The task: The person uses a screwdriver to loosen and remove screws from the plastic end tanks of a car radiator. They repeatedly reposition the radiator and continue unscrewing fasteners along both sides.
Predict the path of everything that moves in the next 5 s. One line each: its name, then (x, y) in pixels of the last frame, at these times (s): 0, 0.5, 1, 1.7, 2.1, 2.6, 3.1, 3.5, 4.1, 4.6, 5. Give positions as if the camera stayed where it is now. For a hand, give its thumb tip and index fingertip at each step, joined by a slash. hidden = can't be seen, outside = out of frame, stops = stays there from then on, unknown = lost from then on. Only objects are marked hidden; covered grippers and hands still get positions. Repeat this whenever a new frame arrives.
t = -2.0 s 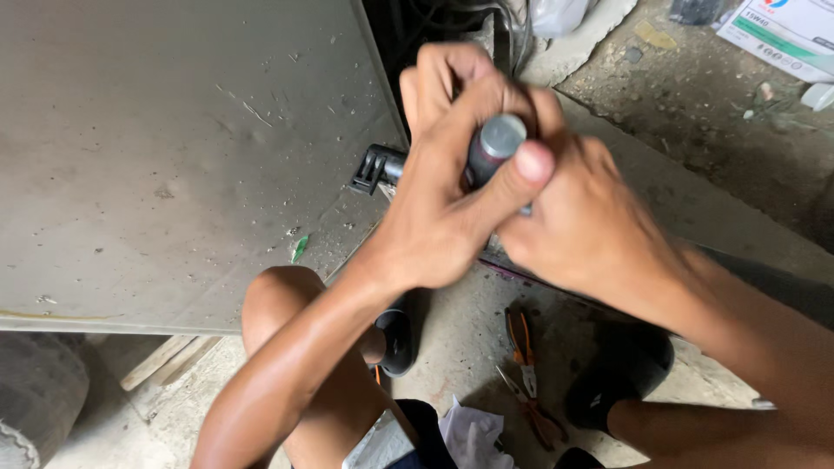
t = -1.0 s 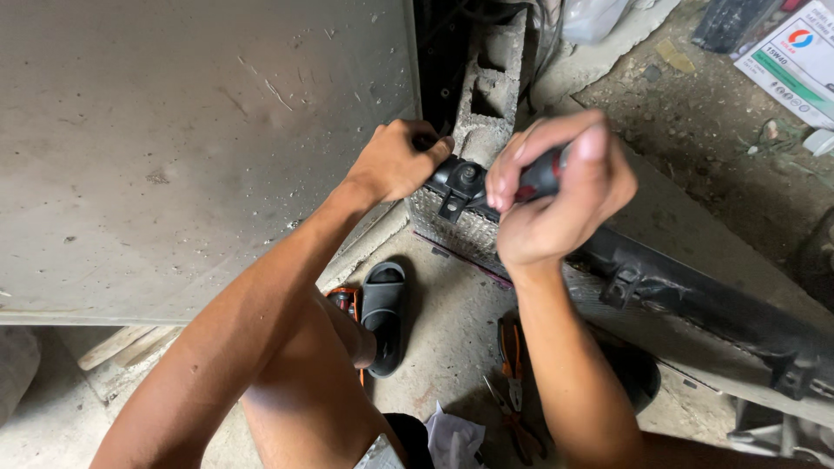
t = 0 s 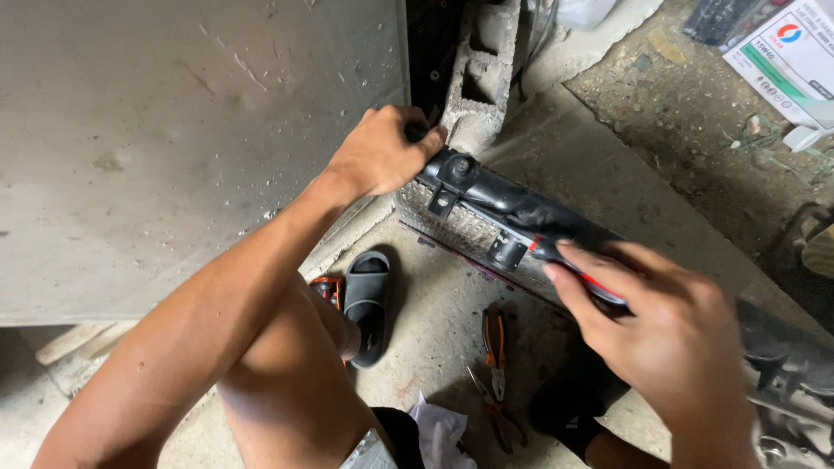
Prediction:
red and black screwdriver: (558, 257) (563, 262) (585, 248) (610, 255) (586, 235) (596, 174) (592, 248) (592, 217) (625, 248) (616, 280) (608, 227)
left hand: (437, 135)/(426, 124) (449, 137)/(434, 134) (455, 143)/(439, 132) (460, 145)/(445, 136) (465, 147)/(449, 137) (460, 159)/(448, 158) (466, 154)/(449, 141) (470, 154)/(456, 148) (476, 160)/(462, 147) (474, 158)/(457, 148) (475, 157)/(458, 153)
right hand: (556, 267)/(570, 239) (573, 281)/(584, 257) (593, 263)/(608, 238) (676, 216)/(629, 255) (753, 159)/(668, 238) (743, 17)/(703, 90) (775, 168)/(672, 250) (776, 95)/(684, 196) outside/(716, 217) (793, 241)/(693, 280) (818, 122)/(736, 185)

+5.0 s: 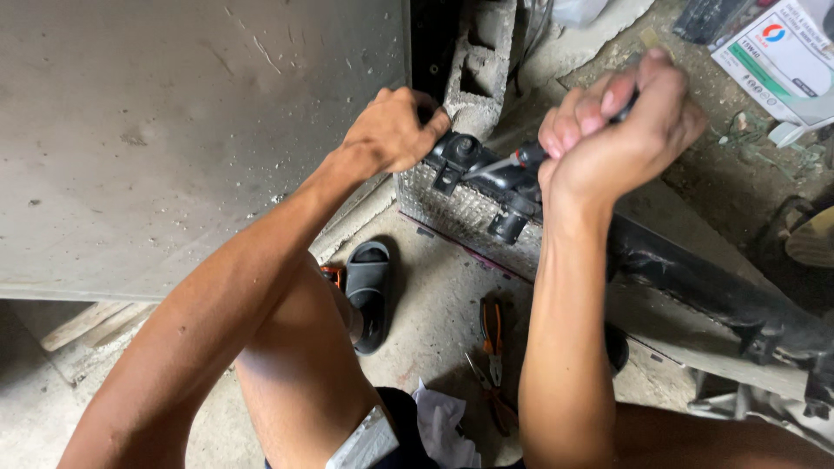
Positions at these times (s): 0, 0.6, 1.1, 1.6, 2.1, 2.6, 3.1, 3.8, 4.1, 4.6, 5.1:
red and black screwdriver: (534, 154) (493, 155) (487, 173) (537, 187) (541, 156) (506, 163) (528, 132) (480, 170) (505, 156) (478, 136) (593, 198)
left hand: (443, 114)/(431, 115) (452, 94)/(426, 79) (431, 121)/(417, 117) (433, 121)/(423, 121) (444, 115)/(429, 117) (438, 120)/(423, 114) (433, 132)/(415, 142) (437, 121)/(417, 111) (436, 120)/(416, 114) (436, 95)/(399, 93) (437, 121)/(425, 115)
right hand: (667, 62)/(620, 113) (561, 28)/(539, 89) (569, 91)/(532, 156) (685, 148)/(635, 186) (678, 61)/(631, 105) (621, 54)/(575, 103) (648, 15)/(600, 65) (560, 70)/(531, 135) (617, 41)/(579, 104) outside/(524, 49) (532, 147)/(570, 209)

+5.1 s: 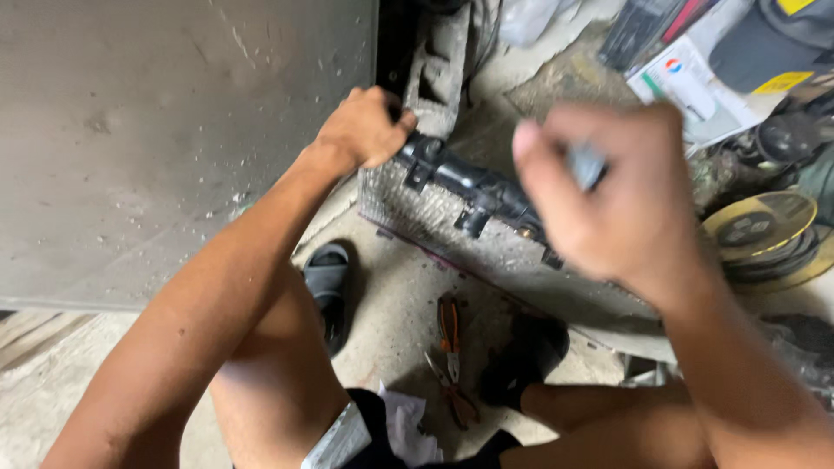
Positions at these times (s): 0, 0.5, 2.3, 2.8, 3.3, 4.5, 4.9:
red and black screwdriver: (571, 180) (521, 342) hidden hidden hidden (504, 254) (533, 177)
left hand: (413, 119)/(398, 114) (403, 112)/(389, 111) (537, 310)/(525, 292) (553, 382)/(550, 371) (557, 360)/(547, 367) (424, 104)/(416, 102) (450, 130)/(428, 114)
right hand: (523, 137)/(552, 190) (459, 389)/(447, 366) (457, 357)/(437, 341) (548, 342)/(565, 356) (506, 354)/(524, 381) (504, 273)/(506, 240) (576, 158)/(595, 168)

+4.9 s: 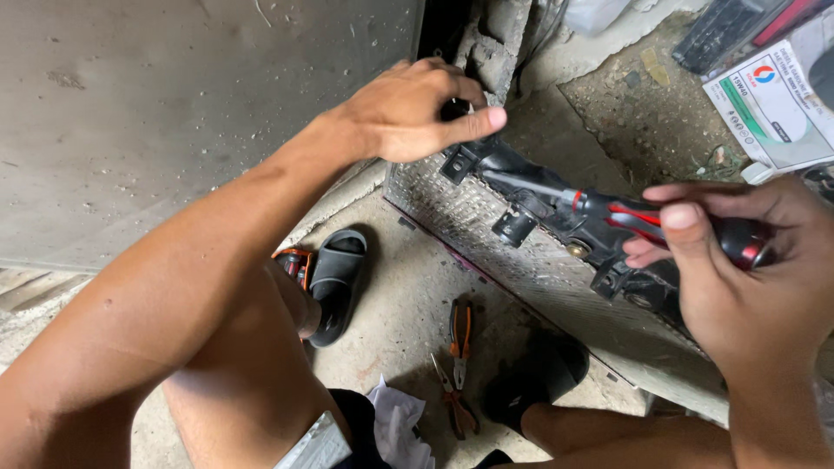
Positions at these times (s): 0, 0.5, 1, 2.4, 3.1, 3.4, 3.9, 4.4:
red and black screwdriver: (606, 208) (585, 206) (582, 201) (569, 145) (580, 130) (585, 158) (573, 177) (584, 167)
left hand: (502, 130)/(477, 105) (501, 188)/(492, 135) (504, 194)/(490, 125) (513, 172)/(452, 130) (509, 174)/(450, 148) (518, 177)/(455, 136) (509, 190)/(453, 133) (513, 188)/(462, 130)
right hand: (675, 195)/(698, 210) (618, 191)/(657, 208) (585, 200)/(616, 185) (626, 108)/(662, 108) (594, 85)/(635, 90) (632, 101)/(685, 150) (618, 123)/(664, 188) (628, 121)/(672, 161)

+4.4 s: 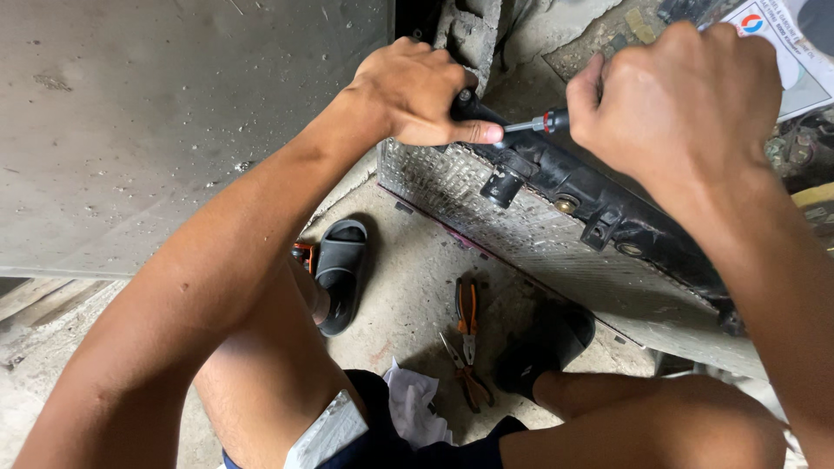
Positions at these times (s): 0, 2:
red and black screwdriver: (563, 120) (554, 140)
right hand: (599, 68)/(646, 103) (620, 112)/(644, 139)

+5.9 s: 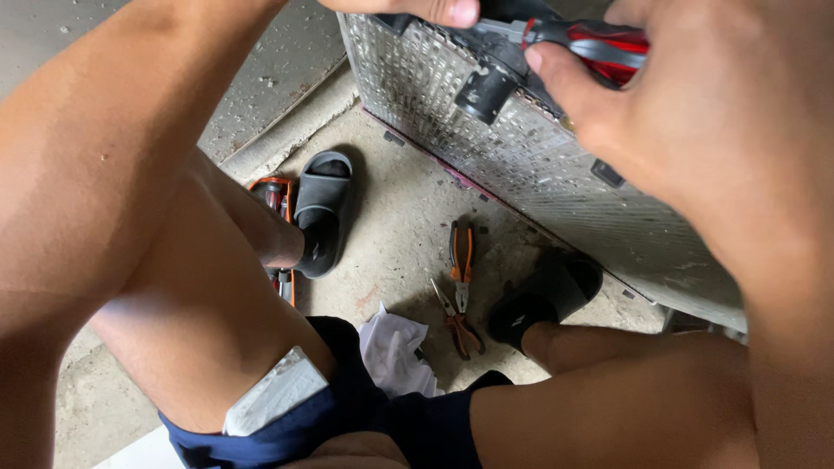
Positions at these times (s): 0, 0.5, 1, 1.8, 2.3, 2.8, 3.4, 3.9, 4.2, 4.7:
red and black screwdriver: (560, 38) (573, 26) (557, 2) (522, 21) (534, 5) (518, 17) (530, 7) (531, 12) outside outside
right hand: (568, 67)/(606, 39) (609, 27)/(676, 18) outside outside/(589, 52) outside/(582, 22) outside/(568, 49) outside/(581, 41) outside/(598, 52) outside/(590, 3) outside

